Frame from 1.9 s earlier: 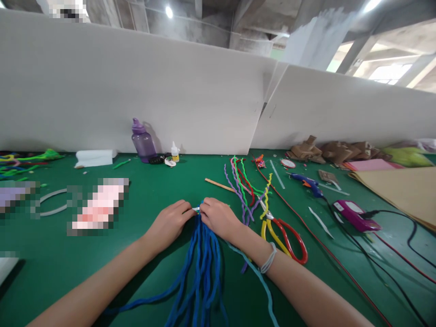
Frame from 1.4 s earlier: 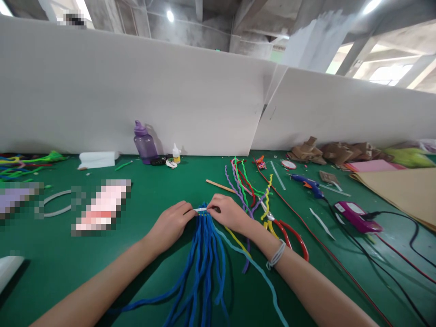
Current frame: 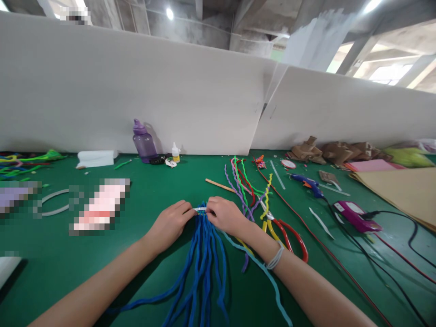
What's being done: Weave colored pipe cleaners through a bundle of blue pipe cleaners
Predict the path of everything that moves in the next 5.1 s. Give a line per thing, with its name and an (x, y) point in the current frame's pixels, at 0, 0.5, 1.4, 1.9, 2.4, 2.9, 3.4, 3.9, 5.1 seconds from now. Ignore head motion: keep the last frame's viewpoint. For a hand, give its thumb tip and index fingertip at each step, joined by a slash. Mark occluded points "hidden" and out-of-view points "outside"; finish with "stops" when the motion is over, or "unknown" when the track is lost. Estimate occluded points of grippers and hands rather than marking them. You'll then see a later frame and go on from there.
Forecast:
right hand: (209, 212)/(209, 216) (210, 210)/(208, 214) (210, 215)/(208, 215) (210, 215)/(208, 215) (208, 217)/(208, 215) (210, 222)/(208, 215) (213, 213)/(209, 213) (214, 212)/(210, 215) (211, 210)/(202, 206)

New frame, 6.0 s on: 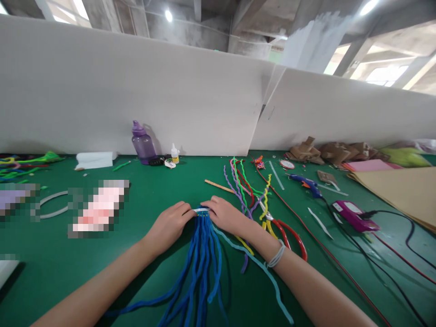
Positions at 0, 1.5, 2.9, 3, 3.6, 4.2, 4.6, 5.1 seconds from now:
left hand: (189, 216)/(195, 217) (191, 216)/(198, 213) (191, 215)/(202, 211) (191, 215)/(201, 211) (193, 217)/(194, 218) stops
right hand: (210, 210)/(200, 204) (209, 213)/(200, 208) (212, 212)/(207, 213) (212, 212)/(209, 215) stops

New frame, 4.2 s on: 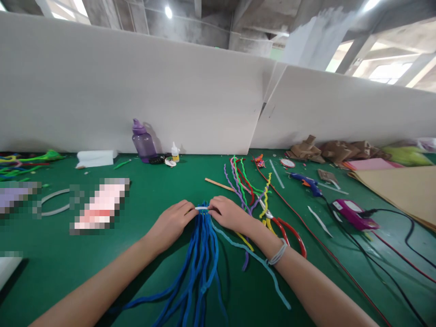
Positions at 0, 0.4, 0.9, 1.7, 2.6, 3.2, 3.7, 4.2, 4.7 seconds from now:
light blue pipe cleaner: (251, 253) (251, 255) (253, 254) (252, 256) (253, 260) (253, 264) (254, 265) stops
right hand: (209, 212)/(210, 214) (210, 210)/(210, 214) (206, 213)/(210, 213) (208, 211)/(210, 214) (203, 212)/(208, 211) (201, 213)/(208, 212) (202, 217)/(207, 211) (204, 218)/(208, 212) (199, 229)/(207, 213)

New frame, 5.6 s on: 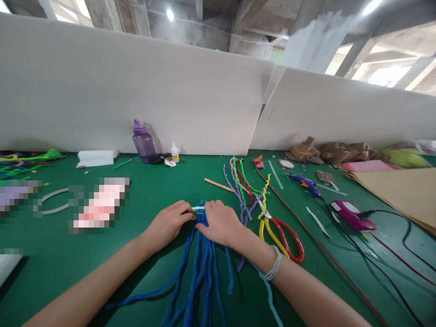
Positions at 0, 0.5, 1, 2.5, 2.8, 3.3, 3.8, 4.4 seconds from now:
light blue pipe cleaner: (254, 265) (255, 266) (255, 266) (252, 261) (253, 261) (252, 256) stops
right hand: (197, 225)/(206, 211) (197, 224)/(206, 211) (197, 225)/(206, 211) (202, 220)/(207, 212) (201, 221)/(207, 211) (207, 218)/(208, 211) stops

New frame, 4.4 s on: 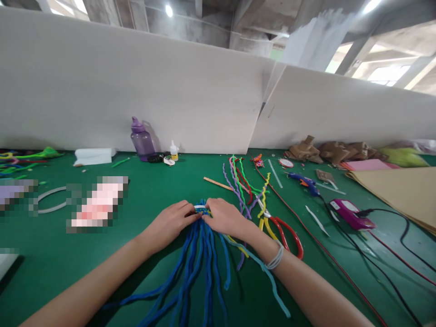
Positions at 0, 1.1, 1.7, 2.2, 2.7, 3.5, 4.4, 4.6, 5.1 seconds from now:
light blue pipe cleaner: (252, 255) (254, 254) (252, 253) (252, 252) (252, 247) stops
right hand: (205, 216)/(207, 211) (209, 217)/(207, 211) (209, 217)/(207, 211) (208, 218)/(206, 210) (214, 212)/(207, 210) (211, 210)/(207, 211) stops

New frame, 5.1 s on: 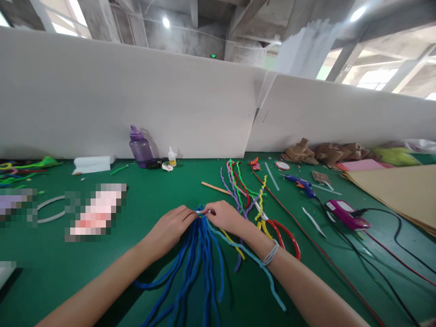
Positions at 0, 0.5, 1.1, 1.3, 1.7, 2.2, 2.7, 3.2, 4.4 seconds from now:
light blue pipe cleaner: (247, 253) (247, 253) (246, 254) (246, 256) (247, 261) (248, 263) stops
right hand: (208, 214)/(201, 215) (208, 215)/(203, 216) (204, 213)/(205, 215) (202, 215)/(205, 215) stops

